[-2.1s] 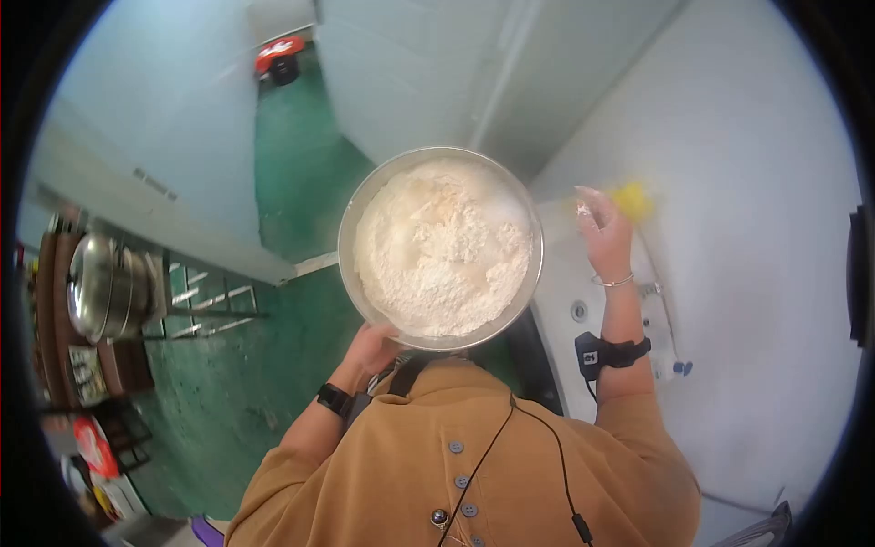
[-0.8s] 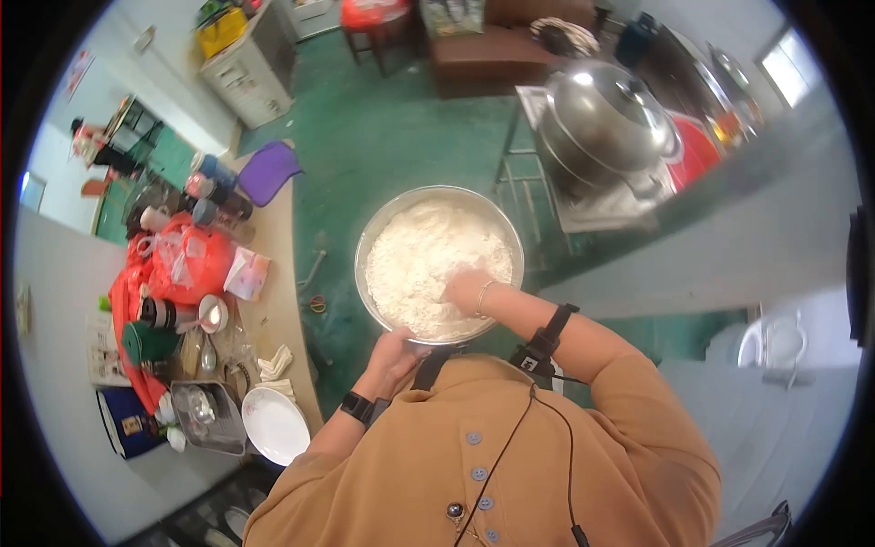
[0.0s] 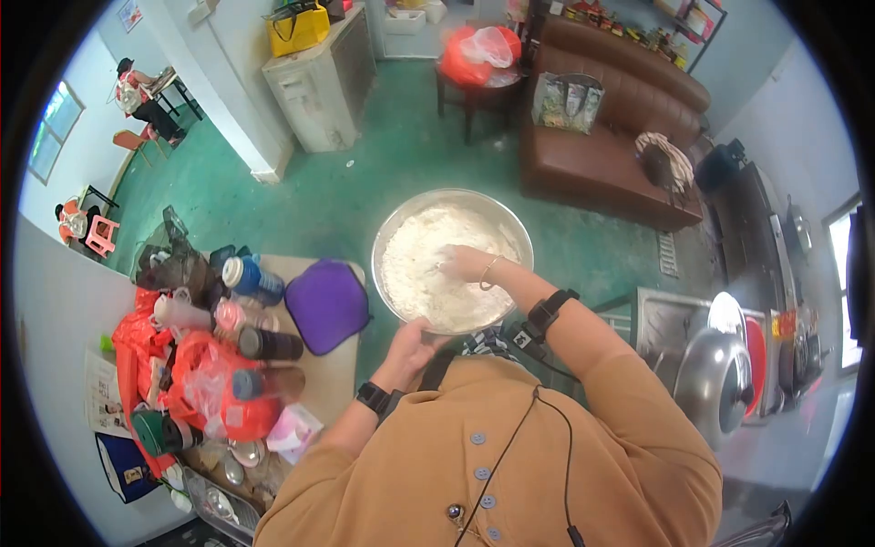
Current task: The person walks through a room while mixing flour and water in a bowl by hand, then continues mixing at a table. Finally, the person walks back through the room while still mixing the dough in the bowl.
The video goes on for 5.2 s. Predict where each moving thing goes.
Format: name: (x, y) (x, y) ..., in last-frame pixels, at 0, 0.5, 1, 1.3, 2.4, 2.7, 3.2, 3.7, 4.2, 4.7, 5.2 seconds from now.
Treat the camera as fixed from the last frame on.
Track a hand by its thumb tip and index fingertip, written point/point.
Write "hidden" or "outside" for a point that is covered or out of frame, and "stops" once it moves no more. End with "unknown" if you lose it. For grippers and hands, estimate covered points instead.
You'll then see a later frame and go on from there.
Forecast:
metal mixing bowl: (453, 263) (393, 154) (303, 129) (254, 146) (155, 193) (158, 180) (162, 148) (167, 125) (184, 98) (197, 77) (219, 52)
crumbly flour dough: (446, 265) (394, 170) (304, 135) (263, 159) (166, 203) (159, 183) (163, 151) (173, 132) (187, 102) (201, 82) (221, 56)
left hand: (431, 325)/(435, 309) (391, 198)/(381, 193) (306, 155)/(303, 158) (263, 164)/(258, 171) (158, 201)/(158, 207) (159, 190)/(162, 193) (158, 160)/(161, 162) (160, 136)/(160, 139) (175, 110)/(179, 110) (187, 87)/(191, 88) (207, 61)/(212, 61)
right hand: (442, 270)/(447, 260) (394, 139)/(397, 139) (291, 135)/(288, 141) (255, 139)/(255, 142) (166, 189)/(168, 191) (160, 178)/(164, 181) (159, 146)/(159, 149) (174, 129)/(177, 131) (188, 94)/(191, 95) (202, 83)/(202, 84) (221, 53)/(226, 51)

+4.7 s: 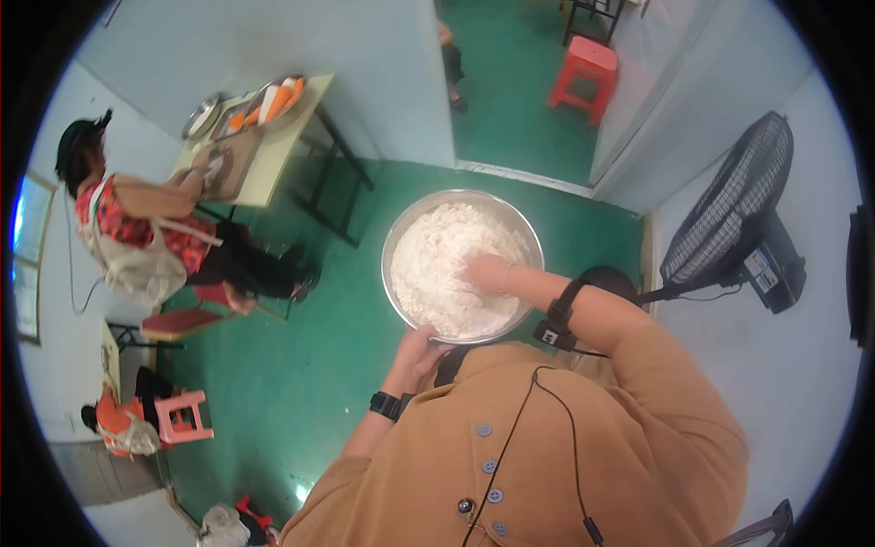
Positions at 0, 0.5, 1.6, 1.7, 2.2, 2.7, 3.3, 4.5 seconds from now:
metal mixing bowl: (462, 267) (506, 99) outside outside outside outside outside outside
crumbly flour dough: (458, 269) (504, 144) (533, 14) (529, 6) outside outside outside outside
left hand: (438, 329)/(438, 311) (470, 164)/(466, 154) (519, 10)/(512, 12) outside/(510, 0) outside outside outside outside
right hand: (476, 285)/(469, 280) (502, 130)/(509, 123) (526, 18)/(521, 14) (532, 11)/(526, 8) outside outside outside outside

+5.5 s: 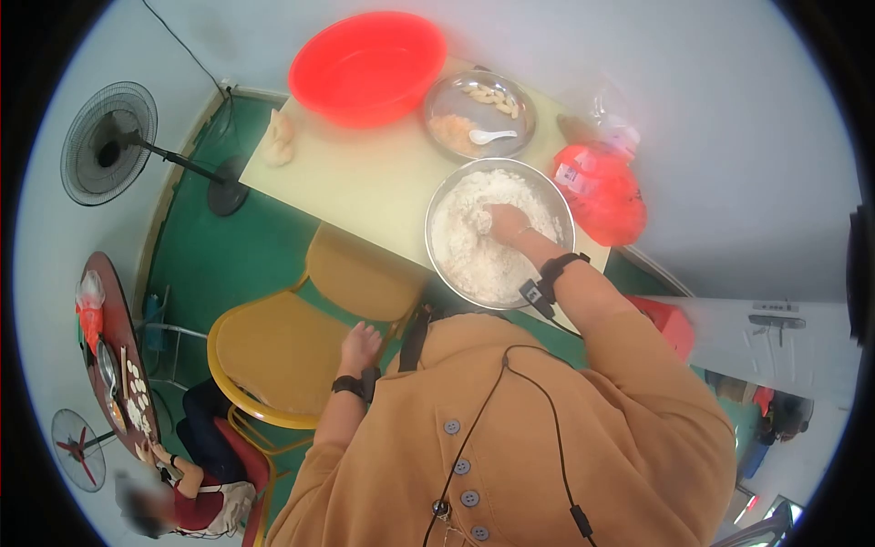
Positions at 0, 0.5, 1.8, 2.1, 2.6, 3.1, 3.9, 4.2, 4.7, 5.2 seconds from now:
crumbly flour dough: (495, 235) (491, 232) (481, 223) (479, 223) (477, 222) (471, 217) (467, 214) (465, 213) (461, 208) (460, 204)
left hand: (362, 324)/(364, 322) (369, 336)/(369, 331) (381, 332)/(378, 324) (381, 335)/(380, 327) (382, 333)/(378, 326) (381, 328)/(378, 323) (379, 325)/(376, 320) (381, 327)/(377, 322) (379, 321)/(376, 316) (378, 318)/(374, 314)
right hand: (489, 226)/(484, 210) (512, 279)/(495, 255) (486, 240)/(483, 223) (488, 242)/(477, 218) (511, 239)/(498, 213) (481, 218)/(486, 193) (469, 215)/(459, 206) (471, 213)/(470, 192) (459, 224)/(451, 204) (438, 213)/(432, 207)

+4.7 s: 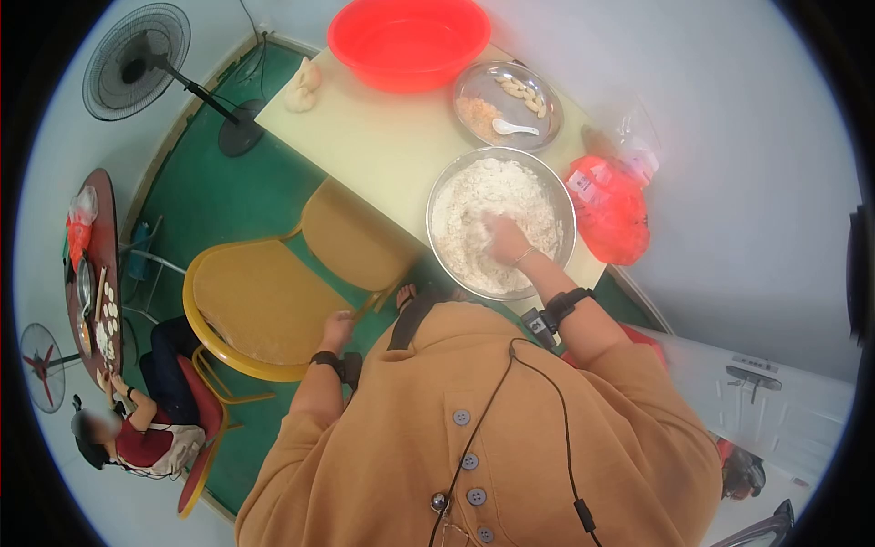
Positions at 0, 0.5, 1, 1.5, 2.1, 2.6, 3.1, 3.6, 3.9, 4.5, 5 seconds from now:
crumbly flour dough: (496, 224) (493, 216) (487, 212) (485, 209) (484, 205) (480, 197) (479, 195) (480, 194) (477, 193) stops
left hand: (353, 323)/(351, 313) (353, 317)/(350, 309) (354, 307)/(353, 299) (355, 300)/(355, 293) (356, 307)/(353, 299) (360, 297)/(358, 291) (362, 292)/(360, 285) (366, 294)/(363, 287) (367, 290)/(364, 284) (368, 279)/(369, 275) (371, 286)/(369, 280)
right hand: (487, 242)/(485, 215) (464, 218)/(458, 208) (509, 204)/(506, 183) (483, 198)/(488, 184) (459, 214)/(447, 186) (468, 204)/(461, 191) (482, 224)/(469, 193) (453, 210)/(445, 203) (471, 179)/(465, 170) (488, 181)/(499, 158) (494, 228)/(478, 202)

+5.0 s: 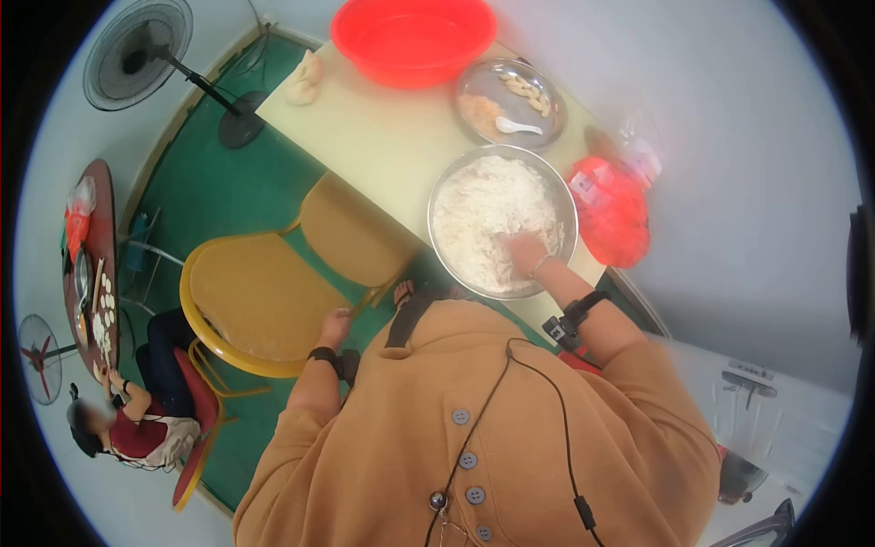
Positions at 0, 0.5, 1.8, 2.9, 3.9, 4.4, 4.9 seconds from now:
left hand: (351, 321)/(350, 311) (351, 317)/(350, 308) (357, 298)/(359, 293) (356, 307)/(358, 303) (358, 295)/(359, 291) (354, 307)/(353, 300) (357, 308)/(357, 302)
right hand: (513, 277)/(499, 240) (495, 215)/(490, 189) (506, 219)/(506, 192) (504, 202)/(504, 168) (507, 226)/(505, 193) (485, 200)/(473, 169) (482, 195)/(475, 182)

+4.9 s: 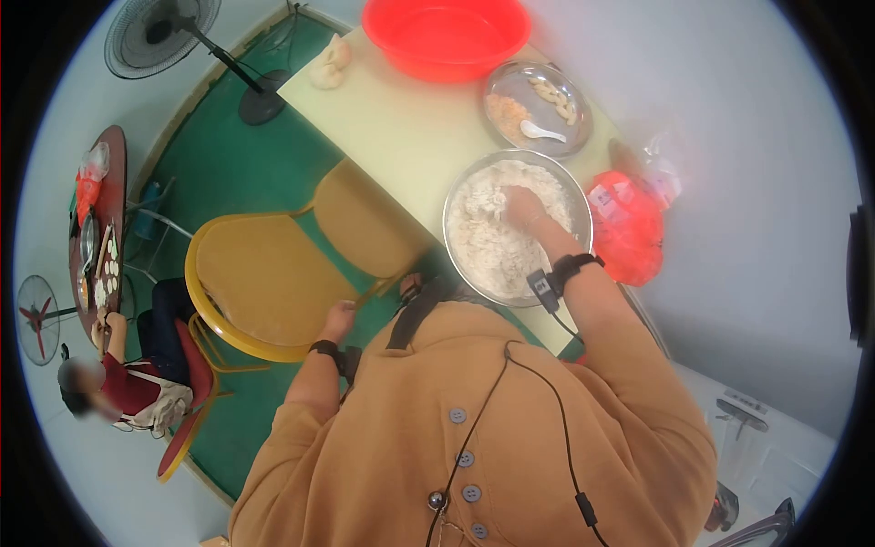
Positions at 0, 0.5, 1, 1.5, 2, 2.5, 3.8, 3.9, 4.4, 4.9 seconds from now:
left hand: (353, 310)/(354, 303) (358, 298)/(358, 291) (353, 311)/(355, 303) (354, 308)/(355, 300) (353, 309)/(355, 302) (351, 313)/(352, 305) (352, 302)/(353, 297) (351, 305)/(351, 300) (350, 306)/(352, 297) (349, 288)/(354, 280)
right hand: (505, 211)/(500, 195) (532, 269)/(524, 235) (529, 242)/(525, 209) (528, 229)/(538, 193) (523, 222)/(530, 193) (510, 204)/(527, 183) (502, 251)/(490, 224) (505, 233)/(496, 207) (536, 224)/(542, 206) (521, 224)/(549, 191)

